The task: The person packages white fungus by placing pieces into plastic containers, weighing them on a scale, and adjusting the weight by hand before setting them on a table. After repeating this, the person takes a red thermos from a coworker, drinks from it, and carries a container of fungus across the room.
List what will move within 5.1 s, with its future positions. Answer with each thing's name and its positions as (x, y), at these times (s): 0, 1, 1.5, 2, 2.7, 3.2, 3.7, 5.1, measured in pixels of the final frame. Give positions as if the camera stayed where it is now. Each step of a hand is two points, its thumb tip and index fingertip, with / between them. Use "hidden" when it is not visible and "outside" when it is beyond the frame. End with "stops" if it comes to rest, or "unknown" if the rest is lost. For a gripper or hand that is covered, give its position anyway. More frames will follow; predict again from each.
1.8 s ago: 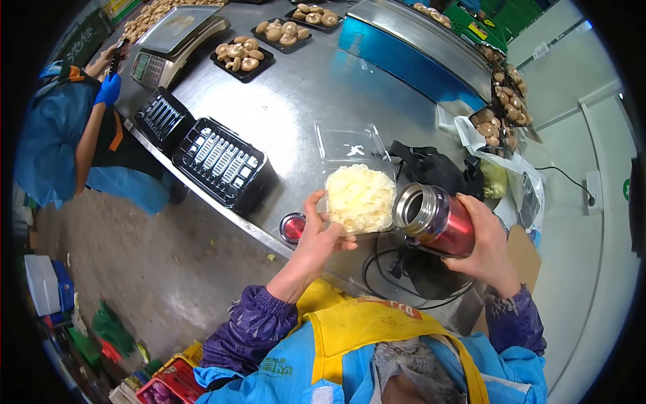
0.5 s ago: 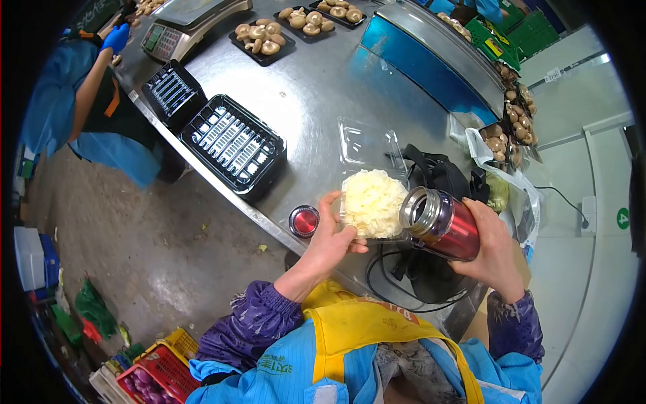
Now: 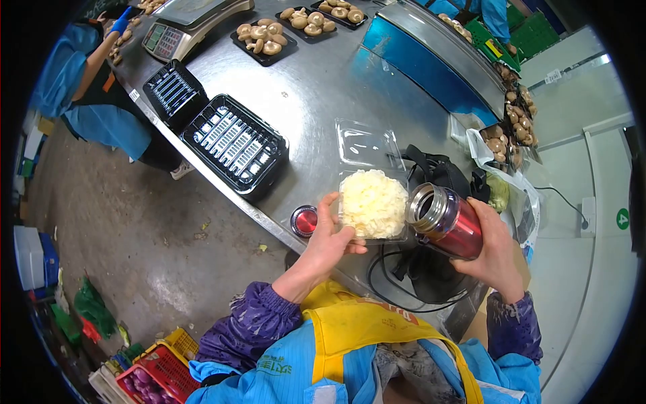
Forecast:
clear plastic container of white fungus: (372, 202) (379, 205) (359, 177) (364, 172) stops
red thermos bottle: (449, 221) (463, 225) (510, 242) (508, 255) (456, 270) (462, 327) (455, 316) (502, 283)
red thermos lid: (306, 221) (306, 221) (306, 221) (317, 221) (518, 260) (508, 339) (504, 316) (582, 266)
left hand: (354, 229)/(337, 196) (358, 233)/(342, 199) (346, 197)/(332, 176) (311, 235)/(314, 200) (492, 276)/(504, 211) (475, 356)/(506, 321) (481, 330)/(497, 282) (555, 295)/(574, 242)
right hand: (460, 257)/(473, 201) (459, 266)/(483, 205) (483, 283)/(510, 242) (485, 296)/(497, 256) (447, 308)/(478, 246) (461, 348)/(470, 290) (445, 353)/(462, 287) (500, 321)/(504, 241)

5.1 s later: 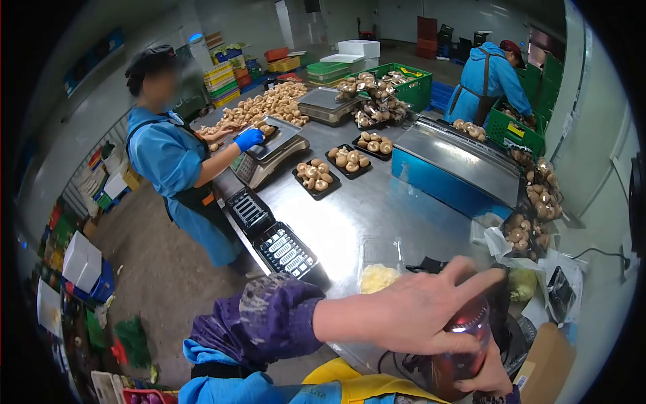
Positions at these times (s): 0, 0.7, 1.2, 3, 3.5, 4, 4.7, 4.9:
clear plastic container of white fungus: (378, 279) (378, 279) (378, 279) (378, 279) (378, 279) (378, 279) (381, 284) (388, 289)
red thermos bottle: (459, 356) (467, 355) (459, 363) hidden hidden (571, 224) stops
red thermos lid: (466, 314) (476, 317) (461, 343) hidden hidden (582, 214) stops
left hand: (463, 350)/(493, 299) (465, 338)/(497, 301) (465, 360)/(491, 320) unknown
right hand: (453, 390)/(466, 319) (468, 380)/(467, 317) (454, 394)/(450, 339) unknown

